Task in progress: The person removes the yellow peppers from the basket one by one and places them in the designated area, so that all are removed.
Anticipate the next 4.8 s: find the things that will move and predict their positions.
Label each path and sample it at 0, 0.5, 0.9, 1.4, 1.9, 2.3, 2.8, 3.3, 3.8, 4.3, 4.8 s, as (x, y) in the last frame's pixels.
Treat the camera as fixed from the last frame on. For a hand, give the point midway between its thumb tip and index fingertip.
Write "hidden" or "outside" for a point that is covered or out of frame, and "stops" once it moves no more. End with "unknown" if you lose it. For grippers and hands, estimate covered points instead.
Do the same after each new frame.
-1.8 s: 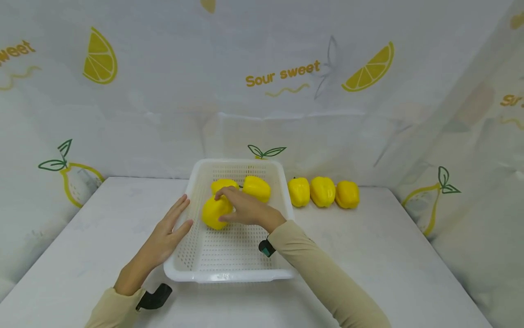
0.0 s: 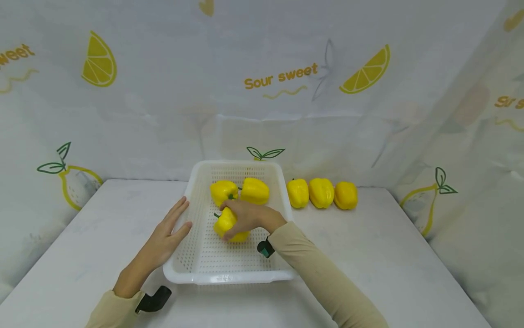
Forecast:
yellow bell pepper: (232, 225) (225, 219) (228, 209) (244, 198) (263, 192) (283, 190) (306, 187) (327, 182) (339, 181) (353, 183) (364, 184)
right hand: (226, 226) (223, 219) (227, 209) (245, 196) (264, 190) (285, 187) (310, 184) (332, 176) (348, 175) (364, 175) (375, 179)

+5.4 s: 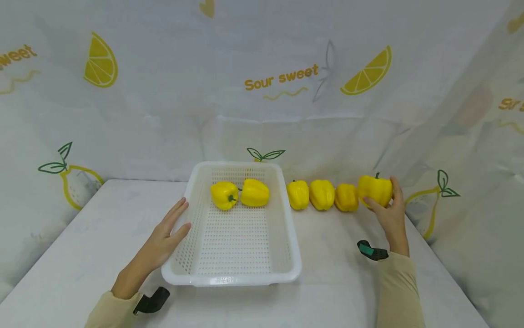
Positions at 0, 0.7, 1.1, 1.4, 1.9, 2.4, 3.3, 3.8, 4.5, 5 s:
right hand: (387, 187) (393, 195) (389, 198) (387, 198) (384, 197) (382, 195) (374, 182) (357, 180) (335, 180) (322, 181)

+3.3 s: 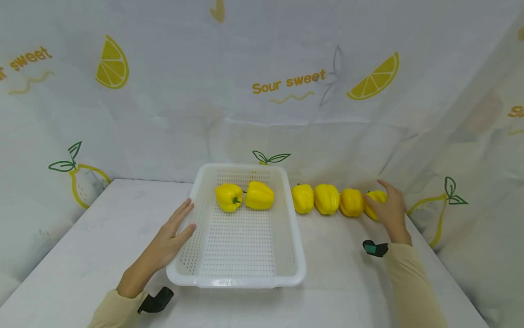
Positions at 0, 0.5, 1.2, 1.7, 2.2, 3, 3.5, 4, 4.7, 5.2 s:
right hand: (379, 187) (362, 184) (340, 184) (327, 184) (313, 184) (292, 187) (278, 189) (270, 191) (264, 195) (263, 199)

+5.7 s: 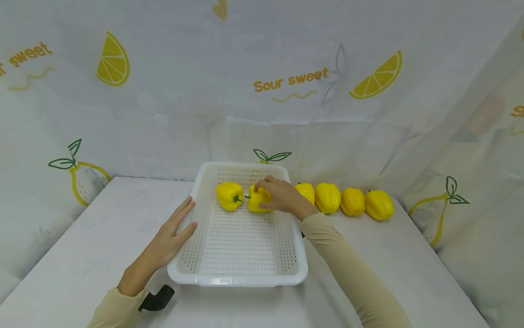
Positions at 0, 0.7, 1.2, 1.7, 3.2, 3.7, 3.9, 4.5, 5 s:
yellow bell pepper: (261, 198) (262, 200) (261, 202) (262, 201) (261, 189) (266, 188) (268, 188) (280, 189) (290, 189)
right hand: (263, 201) (262, 202) (261, 204) (260, 200) (260, 188) (266, 186) (269, 186) (282, 187) (294, 186)

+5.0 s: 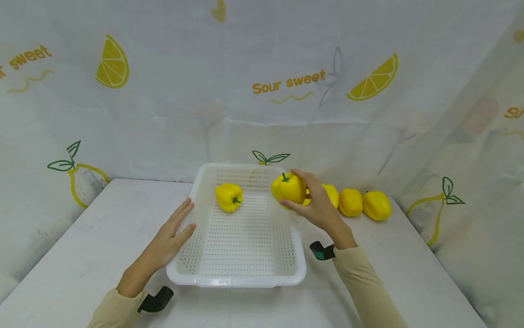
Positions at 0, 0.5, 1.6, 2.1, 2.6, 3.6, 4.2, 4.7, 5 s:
yellow bell pepper: (288, 190) (298, 192) (312, 209) (312, 217) (311, 223) stops
right hand: (293, 187) (303, 190) (316, 205) (316, 211) (315, 215) stops

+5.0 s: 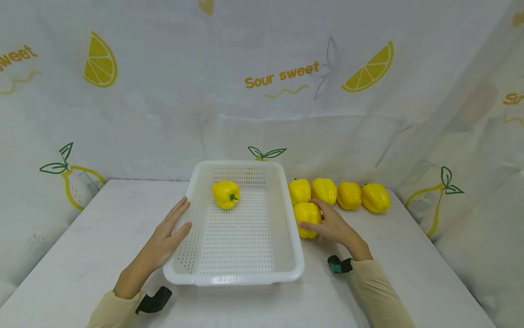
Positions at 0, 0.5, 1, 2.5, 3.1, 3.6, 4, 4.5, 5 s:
right hand: (312, 211) (314, 209) (315, 207) (286, 177) (269, 166) (255, 167) (246, 174) (238, 189) (232, 195)

